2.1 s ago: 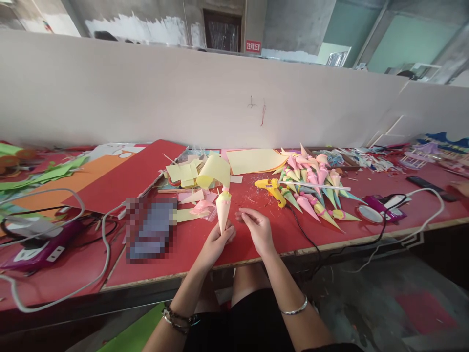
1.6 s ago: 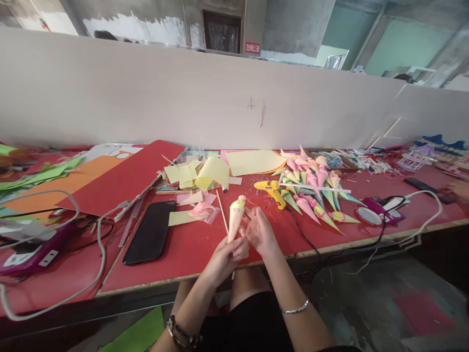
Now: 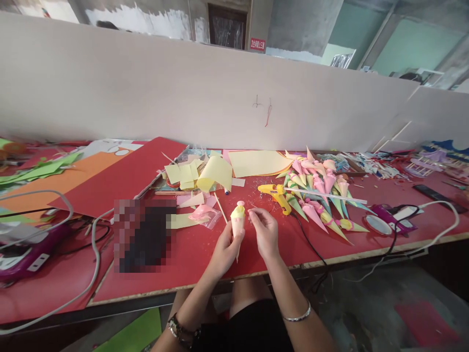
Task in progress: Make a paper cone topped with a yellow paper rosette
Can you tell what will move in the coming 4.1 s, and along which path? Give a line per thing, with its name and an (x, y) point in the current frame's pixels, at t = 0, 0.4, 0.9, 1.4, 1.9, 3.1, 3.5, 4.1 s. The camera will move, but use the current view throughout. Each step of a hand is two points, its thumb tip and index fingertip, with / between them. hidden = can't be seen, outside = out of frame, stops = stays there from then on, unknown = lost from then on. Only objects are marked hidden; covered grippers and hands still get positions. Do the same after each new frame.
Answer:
pale pink paper cone with yellow rosette: (238, 224) (237, 224) (236, 224) (238, 224) (240, 222) (256, 223) stops
left hand: (245, 229)/(245, 221) (243, 228)/(243, 219) (244, 229)/(244, 220) (245, 230)/(244, 217) (242, 230)/(246, 226) (229, 225)/(239, 226) (235, 227)/(241, 230) (238, 222)/(240, 224)
right hand: (251, 213)/(249, 212) (247, 218)/(245, 217) (245, 221)/(241, 219) (244, 221)/(246, 216) (243, 221)/(245, 212) (233, 236)/(226, 235) (238, 234)/(232, 239) (265, 217)/(262, 218)

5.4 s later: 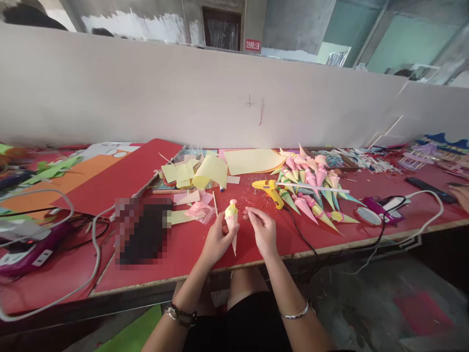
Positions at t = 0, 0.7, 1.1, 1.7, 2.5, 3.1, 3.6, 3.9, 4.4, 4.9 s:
pale pink paper cone with yellow rosette: (232, 221) (230, 221) (231, 222) (232, 223) (232, 222) (239, 219) (239, 219) (239, 219) (239, 219) (241, 226)
left hand: (238, 225)/(234, 220) (237, 225)/(234, 221) (238, 226)/(234, 223) (238, 228)/(233, 226) (239, 228)/(236, 216) (231, 224)/(230, 209) (229, 223)/(231, 210) (231, 224)/(236, 221) (226, 223)/(232, 218) (239, 227)/(235, 232)
right hand: (250, 213)/(246, 210) (239, 219)/(236, 217) (239, 218)/(234, 216) (236, 221)/(237, 216) (236, 220)/(236, 211) (244, 217)/(248, 208) (234, 225)/(228, 221) (234, 225)/(227, 225) (254, 213)/(251, 212) (246, 215)/(245, 214)

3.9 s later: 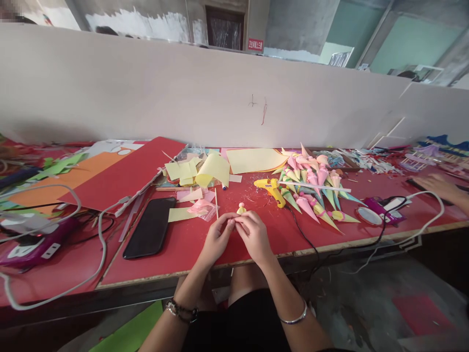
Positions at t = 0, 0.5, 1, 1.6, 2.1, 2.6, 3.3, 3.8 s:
pale pink paper cone with yellow rosette: (243, 213) (243, 213) (243, 222) (236, 219) stops
left hand: (234, 220)/(239, 218) (229, 219)/(234, 215) (241, 224)/(236, 229) (238, 222)/(233, 220) (240, 225)/(236, 220) (238, 225)/(232, 230) stops
right hand: (236, 222)/(230, 222) (256, 211)/(253, 210) (248, 212)/(248, 212) (246, 215)/(245, 210) (244, 216)/(242, 214) (243, 215)/(242, 215) (239, 217)/(237, 217) (241, 216)/(240, 214)

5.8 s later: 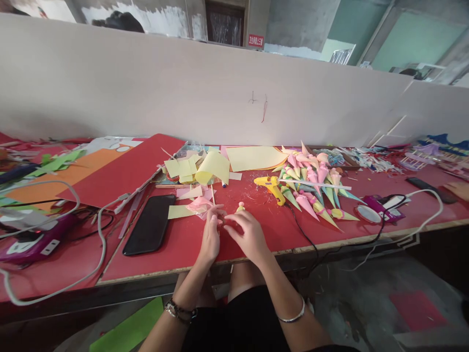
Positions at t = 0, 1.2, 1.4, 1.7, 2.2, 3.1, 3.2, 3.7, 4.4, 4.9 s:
pale pink paper cone with yellow rosette: (241, 210) (238, 225) (241, 221) (245, 217) (243, 219) stops
left hand: (215, 215)/(224, 208) (237, 222)/(234, 229) (240, 227)/(241, 226) (242, 231)/(248, 220) (239, 232)/(246, 221) (237, 234)/(248, 219) stops
right hand: (228, 225)/(224, 219) (253, 208)/(248, 207) (249, 210)/(247, 208) (251, 210)/(245, 210) (254, 208)/(253, 210) (252, 209)/(248, 209) (250, 210)/(246, 209) (246, 211)/(242, 210) stops

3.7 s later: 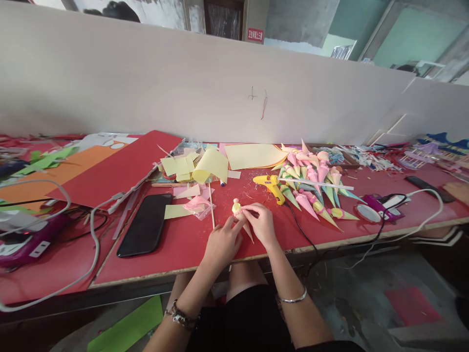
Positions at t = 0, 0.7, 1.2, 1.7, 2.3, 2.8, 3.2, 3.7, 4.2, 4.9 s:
left hand: (235, 234)/(245, 217) (234, 234)/(244, 217) (234, 233)/(245, 217) (178, 214)/(173, 203) (168, 210)/(146, 196) (224, 213)/(216, 191) (233, 210)/(232, 197) (231, 210)/(235, 213) (230, 212)/(231, 220) (241, 222)/(234, 226)
right hand: (245, 210)/(240, 209) (244, 210)/(240, 209) (243, 208)/(239, 210) (243, 205)/(240, 207) (242, 207)/(239, 209) (241, 210)/(237, 208) (230, 217)/(224, 215) (233, 213)/(227, 209) (237, 214)/(233, 217) (245, 210)/(242, 212)

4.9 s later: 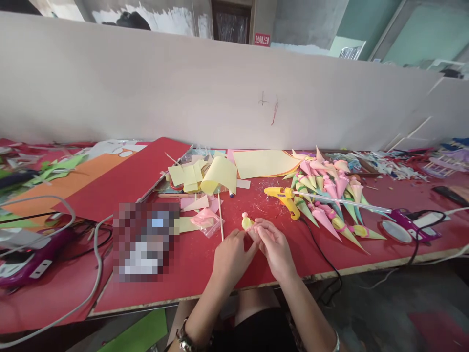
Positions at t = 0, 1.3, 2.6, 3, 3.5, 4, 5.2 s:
pale pink paper cone with yellow rosette: (251, 231) (254, 238) (253, 233) (256, 235) (261, 237) (256, 239) (252, 243)
left hand: (254, 239)/(247, 243) (249, 248)/(247, 251) (258, 243)/(256, 257) (261, 247)/(256, 263) (266, 256)/(257, 275) (262, 260)/(251, 279) (261, 265)/(249, 286)
right hand: (260, 228)/(256, 228) (254, 241)/(247, 239) (260, 217)/(258, 213) (267, 222)/(264, 223) (273, 231)/(267, 229) (269, 231)/(265, 233) (263, 239)/(259, 240)

